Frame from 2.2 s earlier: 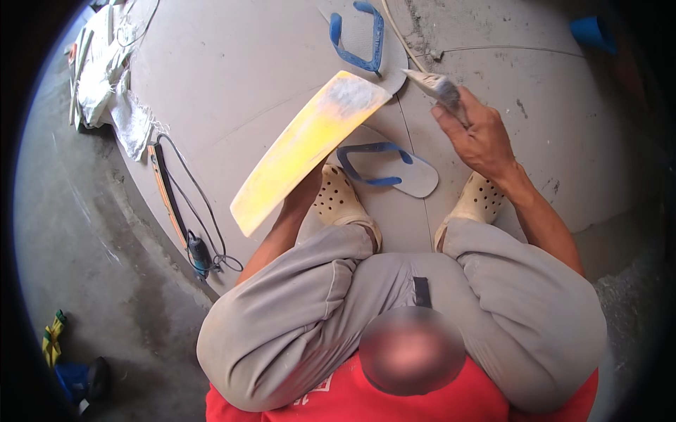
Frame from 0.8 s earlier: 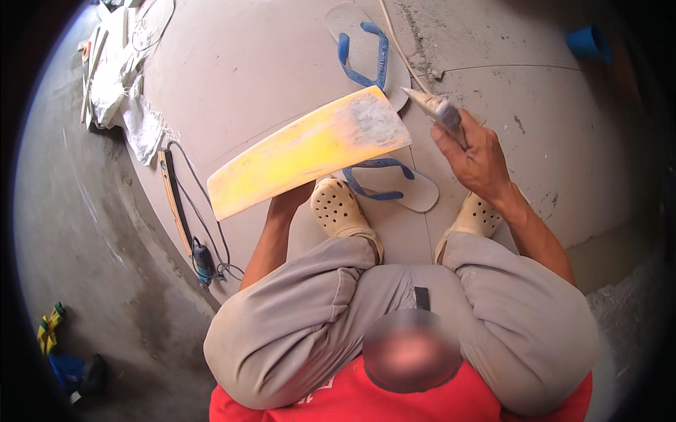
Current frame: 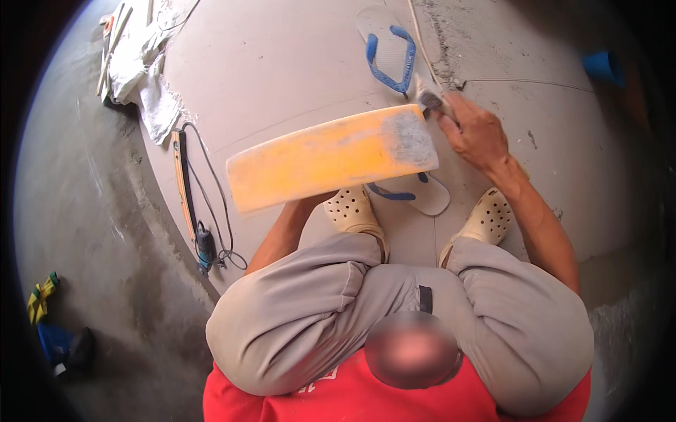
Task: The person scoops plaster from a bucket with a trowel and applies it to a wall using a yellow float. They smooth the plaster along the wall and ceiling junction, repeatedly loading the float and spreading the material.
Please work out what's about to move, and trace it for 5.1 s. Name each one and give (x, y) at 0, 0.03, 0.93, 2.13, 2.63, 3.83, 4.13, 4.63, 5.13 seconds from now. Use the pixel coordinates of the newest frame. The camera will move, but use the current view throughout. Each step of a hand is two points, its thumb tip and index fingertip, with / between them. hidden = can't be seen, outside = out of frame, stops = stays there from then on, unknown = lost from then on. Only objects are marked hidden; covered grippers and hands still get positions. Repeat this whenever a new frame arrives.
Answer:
yellow plastering float: (333, 155) (332, 153) (329, 136) (399, 122) (432, 5) hidden hidden hidden hidden
wooden-handled hammer: (446, 110) (447, 105) (490, 114) stops
left hand: (334, 148)/(331, 135) (334, 147)/(332, 135) (286, 116)/(284, 104) outside (501, 197)/(517, 136) unknown
right hand: (440, 125)/(442, 106) (446, 117)/(447, 96) (388, 142)/(346, 147) (419, 106)/(415, 100) (458, 23)/(458, 26) unknown

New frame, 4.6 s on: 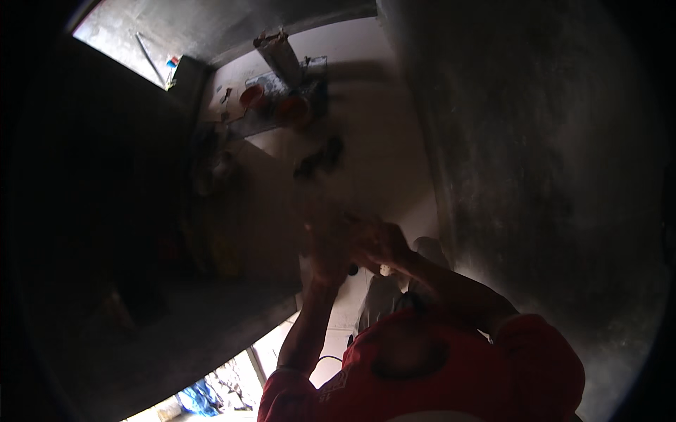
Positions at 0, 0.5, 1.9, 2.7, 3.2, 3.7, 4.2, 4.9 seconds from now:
yellow plastering float: (340, 241) (371, 87) (382, 39) (393, 162) (349, 170) (351, 178) (358, 193) (393, 252)
left hand: (301, 227)/(329, 205) (366, 97)/(389, 95) (402, 13)/(400, 19) (381, 119)/(377, 127) (369, 133)/(362, 133) (373, 203)/(368, 202) (400, 257)/(395, 256) (410, 238)/(410, 239)
right hand: (353, 242)/(356, 224) (387, 98)/(395, 100) (381, 48)/(388, 60) (366, 154)/(377, 148) (347, 143)/(352, 157) (343, 174)/(356, 174) (348, 194)/(358, 185) (387, 257)/(389, 250)

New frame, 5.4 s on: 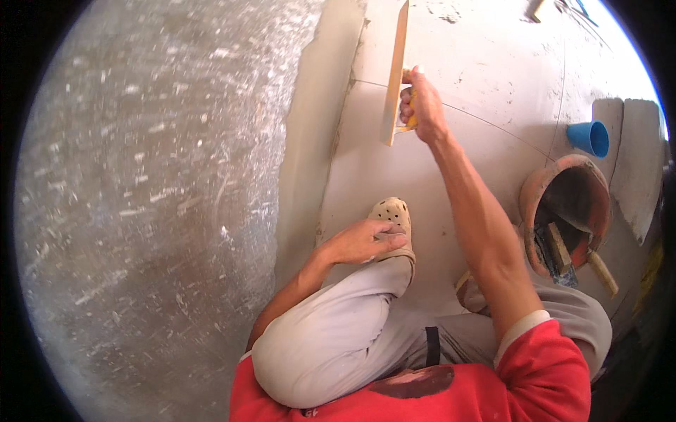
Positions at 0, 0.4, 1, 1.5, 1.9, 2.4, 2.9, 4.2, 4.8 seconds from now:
yellow plastering float: (396, 70) (364, 89) (355, 86) (340, 85) (329, 91) (359, 66) (345, 57) (370, 61) (362, 40)
left hand: (399, 241)/(399, 237) (356, 243)/(364, 230) (365, 242)/(373, 235) (360, 250)/(364, 246) (360, 253)/(358, 251) (358, 249)/(358, 248) (358, 249)/(358, 249) (356, 242)/(356, 246) (351, 244)/(350, 248)
right hand: (417, 68)/(400, 83) (378, 85)/(365, 97) (367, 79)/(361, 93) (353, 84)/(351, 93) (354, 91)/(338, 93) (374, 59)/(366, 73) (366, 60)/(354, 69) (383, 61)/(372, 72) (376, 39)/(366, 52)

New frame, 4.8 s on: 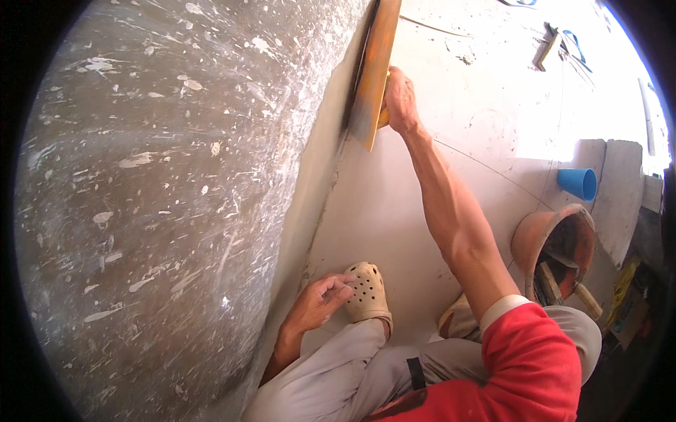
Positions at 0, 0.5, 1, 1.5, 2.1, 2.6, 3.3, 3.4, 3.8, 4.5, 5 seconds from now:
yellow plastering float: (375, 65) (375, 105) (351, 113) (366, 139) (346, 161) (342, 152) (360, 138) (354, 133) (345, 126) (364, 105) (352, 103)
left hand: (350, 292)/(347, 294) (354, 290)/(353, 294) (353, 290)/(355, 288) (351, 286)/(348, 294) (352, 286)/(347, 298) (352, 287)/(347, 299) (353, 286)/(348, 295) (353, 286)/(348, 296) (353, 286)/(347, 297) (342, 276)/(339, 282) (336, 266)/(334, 262)
right hand: (391, 67)/(376, 79) (395, 104)/(376, 116) (370, 116)/(355, 137) (384, 135)/(364, 143) (365, 161)/(353, 177) (361, 154)/(346, 168) (378, 136)/(368, 155) (373, 131)/(357, 146) (367, 124)/(353, 141) (383, 106)/(367, 117) (372, 102)/(359, 119)

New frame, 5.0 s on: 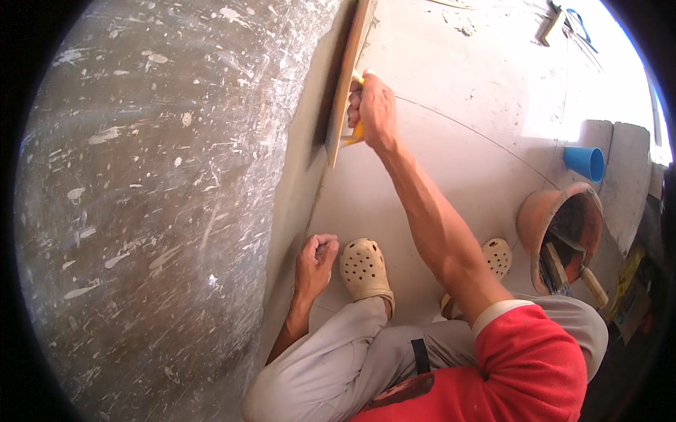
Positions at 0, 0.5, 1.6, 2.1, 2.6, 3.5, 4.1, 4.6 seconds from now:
yellow plastering float: (346, 76) (389, 110) (452, 151) (479, 164) (493, 179) (512, 230) (497, 170) (512, 202)
rectangular steel finishing trowel: (555, 268) (555, 268) (555, 268) (554, 271) (598, 276) (582, 219) (587, 255) (621, 265)
left hand: (335, 243)/(333, 239) (346, 240)/(349, 235) (418, 171)/(445, 164) (442, 194)/(454, 180) (452, 218)/(465, 196) (481, 232)/(508, 231) (478, 194)/(500, 198) (493, 214)/(510, 232)
right hand: (367, 74)/(354, 92) (401, 101)/(382, 96) (584, 223)/(588, 211) (557, 282)/(566, 275) (601, 287)/(593, 276) (569, 260)/(583, 239) (571, 279)/(576, 256) (618, 264)/(609, 232)

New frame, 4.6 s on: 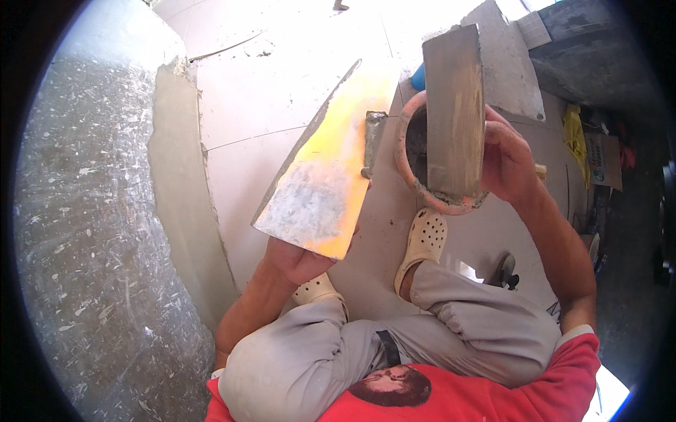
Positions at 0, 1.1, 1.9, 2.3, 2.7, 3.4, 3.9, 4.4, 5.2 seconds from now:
yellow plastering float: (330, 158) (295, 149) (291, 154) (286, 162) (283, 173) (289, 177) (300, 179) (324, 186) (352, 198)
rectangular steel finishing trowel: (454, 114) (548, 81) (538, 69) (538, 85) stops
pointed trowel with wooden handle: (540, 171) (540, 171) (540, 171) (540, 171) (496, 164) (478, 192) (481, 195) (496, 152) (502, 189)
left hand: (309, 179)/(357, 182) (264, 183)/(324, 181) (264, 187)/(319, 183) (263, 192)/(315, 189) (261, 199)/(315, 198) (264, 205)/(316, 204) (272, 205)/(327, 205) (289, 212)/(338, 210) (295, 215)/(341, 207)
right hand: (485, 121)/(448, 104) (545, 100)/(547, 86) (553, 79)/(548, 78) (524, 160)/(538, 156) (522, 194)/(520, 165) (496, 209)/(489, 198) (535, 206)/(516, 204) (514, 221)/(517, 171) (517, 211)/(521, 192)

